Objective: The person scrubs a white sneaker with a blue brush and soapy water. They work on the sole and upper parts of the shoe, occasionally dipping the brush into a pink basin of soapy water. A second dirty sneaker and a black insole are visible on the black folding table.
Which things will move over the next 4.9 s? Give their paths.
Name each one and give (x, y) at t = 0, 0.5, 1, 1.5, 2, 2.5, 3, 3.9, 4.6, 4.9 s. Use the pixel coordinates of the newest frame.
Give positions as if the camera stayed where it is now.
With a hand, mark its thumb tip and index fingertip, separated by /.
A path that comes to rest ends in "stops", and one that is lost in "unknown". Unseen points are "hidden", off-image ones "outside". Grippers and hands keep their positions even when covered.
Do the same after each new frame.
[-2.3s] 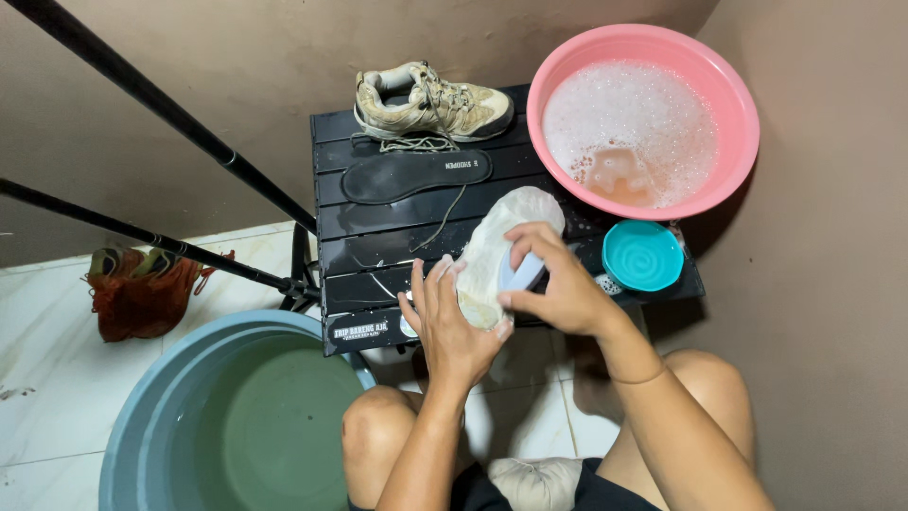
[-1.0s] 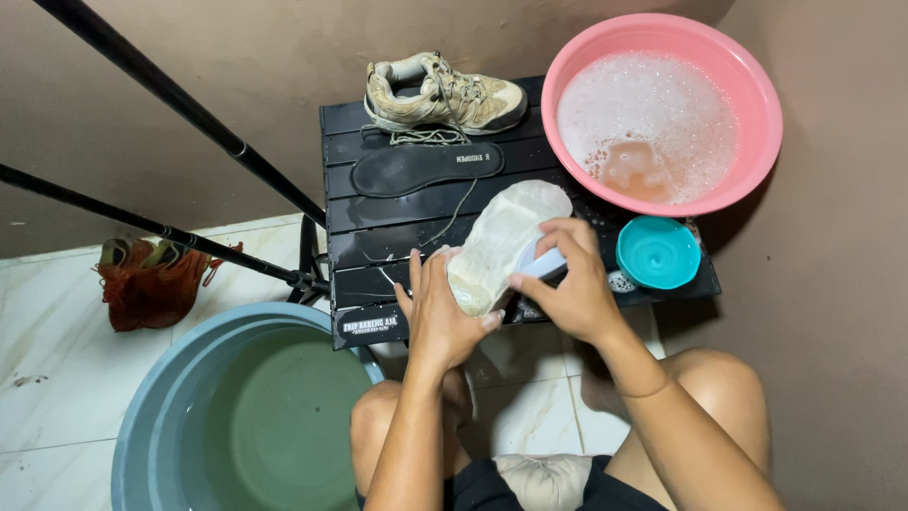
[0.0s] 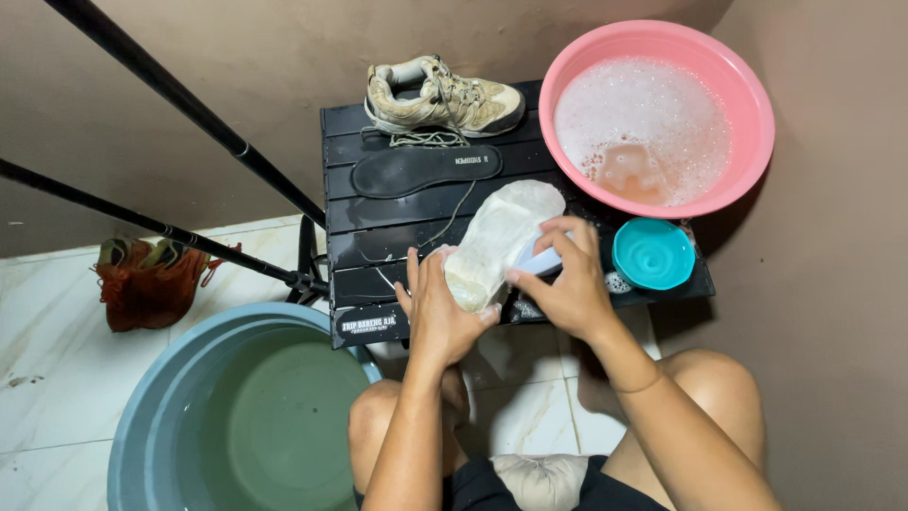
white soapy sneaker: (499, 247) (499, 246) (502, 248) (507, 253) (512, 257) (514, 260) (511, 263) (461, 293) stops
light blue scrub brush: (538, 257) (536, 252) (537, 245) (529, 249) (517, 249) (545, 246) (602, 186) (610, 177) (530, 280) (525, 274)
left hand: (498, 314)/(453, 255) (499, 315)/(456, 255) (522, 316)/(463, 255) (527, 318)/(475, 268) (528, 321)/(482, 273) (467, 296)/(494, 246) (503, 275)/(523, 255) (506, 307)/(461, 255) (498, 306)/(462, 242) (503, 305)/(466, 241)
right hand: (512, 276)/(541, 260) (508, 273)/(537, 254) (513, 261)/(537, 236) (504, 273)/(528, 243) (492, 275)/(515, 241) (516, 262)/(536, 235) (587, 184)/(607, 166) (581, 185)/(618, 158) (501, 313)/(521, 259) (496, 303)/(517, 253)

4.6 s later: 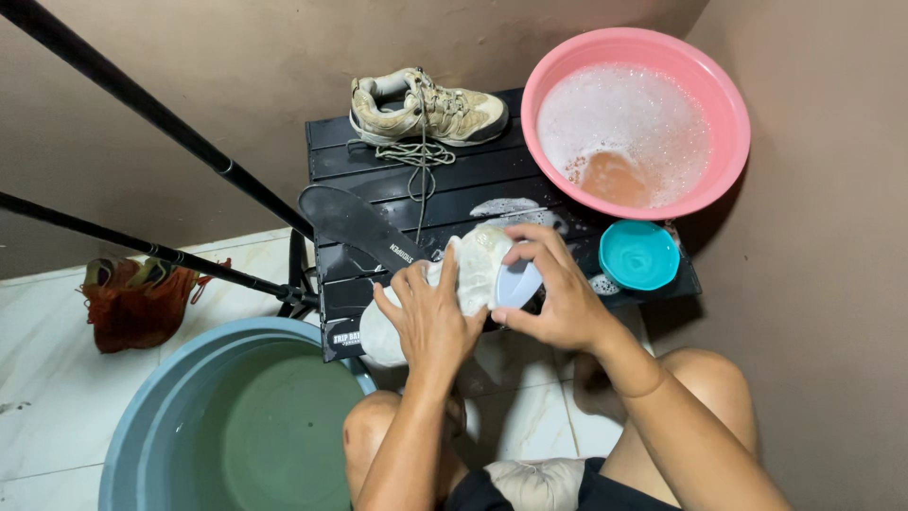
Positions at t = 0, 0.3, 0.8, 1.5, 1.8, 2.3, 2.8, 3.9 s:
light blue scrub brush: (516, 282) (511, 276) (510, 278) (510, 255) (522, 239) (512, 247) (502, 260) (515, 219)
left hand: (487, 309)/(448, 247) (492, 308)/(452, 246) (496, 309)/(457, 247) (487, 295)/(463, 250) (494, 305)/(464, 253) (490, 301)/(464, 250) (487, 303)/(466, 252) (490, 308)/(459, 258)
right hand: (489, 316)/(507, 262) (484, 307)/(502, 256) (486, 312)/(502, 275) (483, 277)/(504, 254) (496, 256)/(529, 231) (488, 272)/(511, 243) (481, 288)/(498, 256) (489, 241)/(503, 206)

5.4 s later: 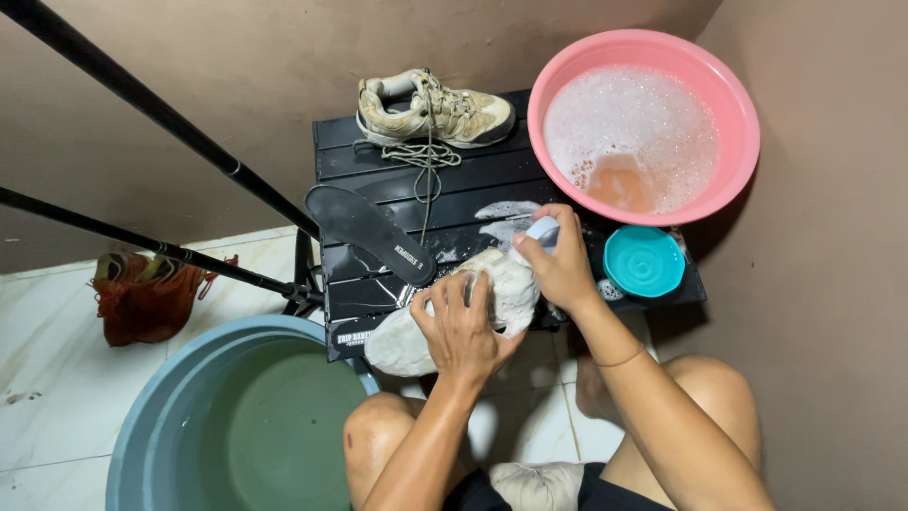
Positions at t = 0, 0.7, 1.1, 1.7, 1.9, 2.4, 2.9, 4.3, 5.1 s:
light blue scrub brush: (536, 236) (544, 249) (547, 241) (549, 239) (546, 246) (537, 248) (536, 239) (548, 250) (548, 251)
left hand: (529, 318)/(485, 278) (527, 314)/(481, 278) (527, 316)/(484, 276) (529, 317)/(481, 273) (527, 315)/(482, 269) (529, 316)/(483, 271) (535, 320)/(490, 272) (521, 313)/(487, 256) (513, 304)/(490, 247)
right hand: (516, 238)/(537, 216) (526, 256)/(537, 227) (532, 240)/(548, 221) (530, 241)/(552, 219) (535, 245)/(544, 218) (519, 254)/(531, 219) (522, 241)/(530, 215) (548, 246)/(554, 223) (533, 260)/(550, 231)

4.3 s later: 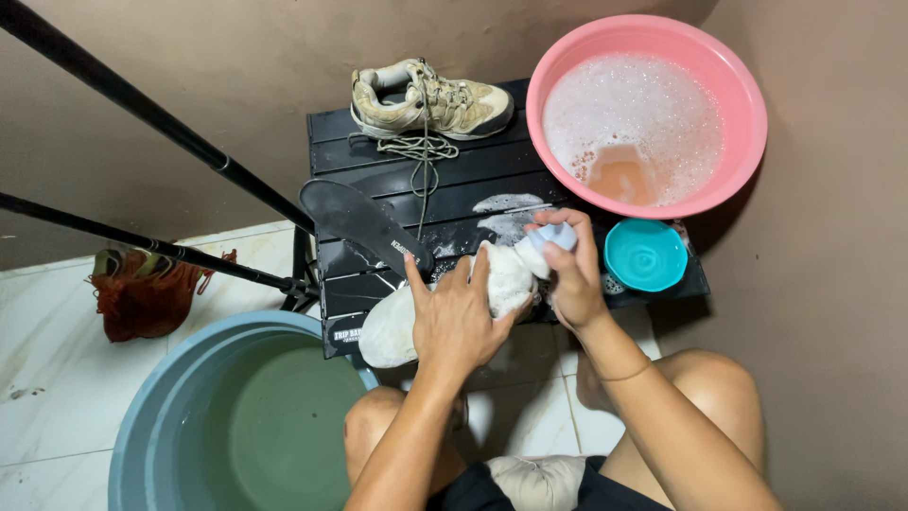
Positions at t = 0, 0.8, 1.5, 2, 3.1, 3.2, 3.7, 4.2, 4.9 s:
left hand: (518, 309)/(484, 250) (510, 300)/(487, 242) (493, 290)/(486, 235) (489, 291)/(484, 233) (486, 297)/(477, 236) (484, 297)/(475, 236) (488, 297)/(476, 238) (501, 313)/(471, 241) (504, 312)/(508, 275)
right hand: (546, 241)/(553, 216) (530, 255)/(547, 224) (530, 243)/(551, 225) (533, 243)/(555, 233) (534, 240)/(557, 226) (519, 258)/(544, 238) (525, 247)/(555, 230) (534, 242)/(545, 214) (527, 274)/(538, 223)

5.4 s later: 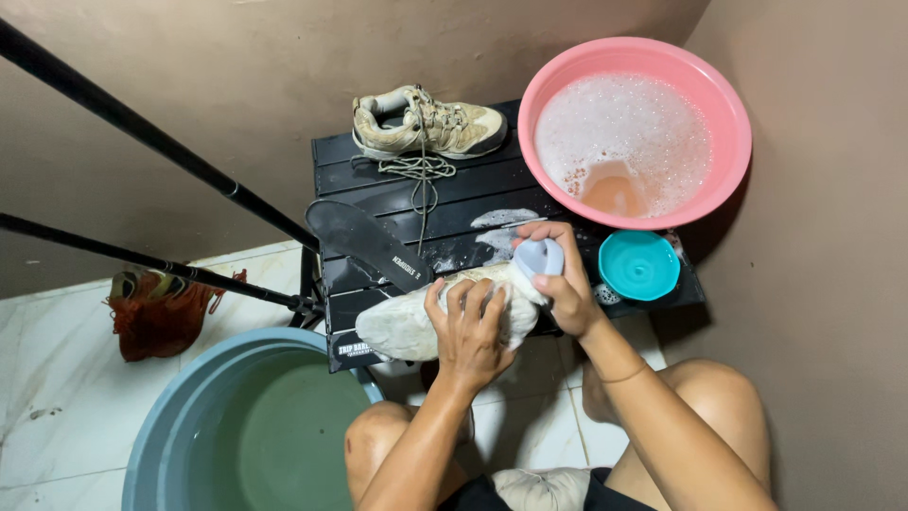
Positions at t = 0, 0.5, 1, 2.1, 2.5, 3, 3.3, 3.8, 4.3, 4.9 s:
light blue scrub brush: (536, 263) (541, 270) (535, 266) (546, 268) (543, 252) (547, 249) (543, 251) (546, 245) stops
left hand: (507, 332)/(504, 291) (515, 331)/(496, 292) (516, 329)/(499, 288) (524, 331)/(503, 281) (521, 330)/(504, 277) (520, 326)/(504, 272) (521, 322)/(503, 270) (527, 321)/(503, 272) (524, 320)/(498, 270) (506, 310)/(492, 244)
right hand: (534, 277)/(532, 236) (537, 296)/(536, 239) (521, 291)/(527, 240) (545, 290)/(544, 244) (530, 265)/(542, 228) (526, 259)/(550, 227) (523, 261)/(545, 227) (525, 255)/(546, 221) (531, 248)/(545, 219) (532, 241)/(552, 221)

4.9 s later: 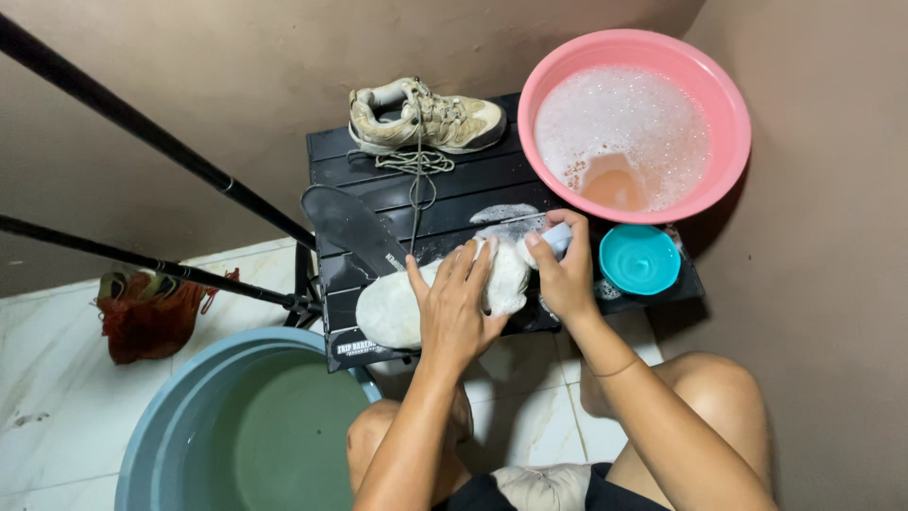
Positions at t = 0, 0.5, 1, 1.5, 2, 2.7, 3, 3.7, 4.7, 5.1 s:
light blue scrub brush: (549, 241) (560, 239) (556, 251) (538, 256) (535, 251) (536, 250) (530, 241) (530, 251) (536, 242) (507, 272)
black insole: (357, 234) (381, 237) (371, 230) stops
left hand: (507, 308)/(492, 241) (506, 306)/(493, 246) (501, 317)/(501, 251) (483, 331)/(474, 246) (485, 332)/(476, 252) (491, 323)/(478, 250) (489, 309)/(472, 241) (490, 302)/(468, 238) (478, 312)/(460, 240) (484, 310)/(461, 243)
right hand: (532, 238)/(552, 217) (551, 237)/(563, 213) (548, 243)/(562, 222) (530, 253)/(540, 228) (524, 251)/(540, 232) (517, 248)/(535, 227) (509, 239)/(532, 218) (511, 259)/(527, 237) (510, 248)/(538, 220) (476, 298)/(503, 247)

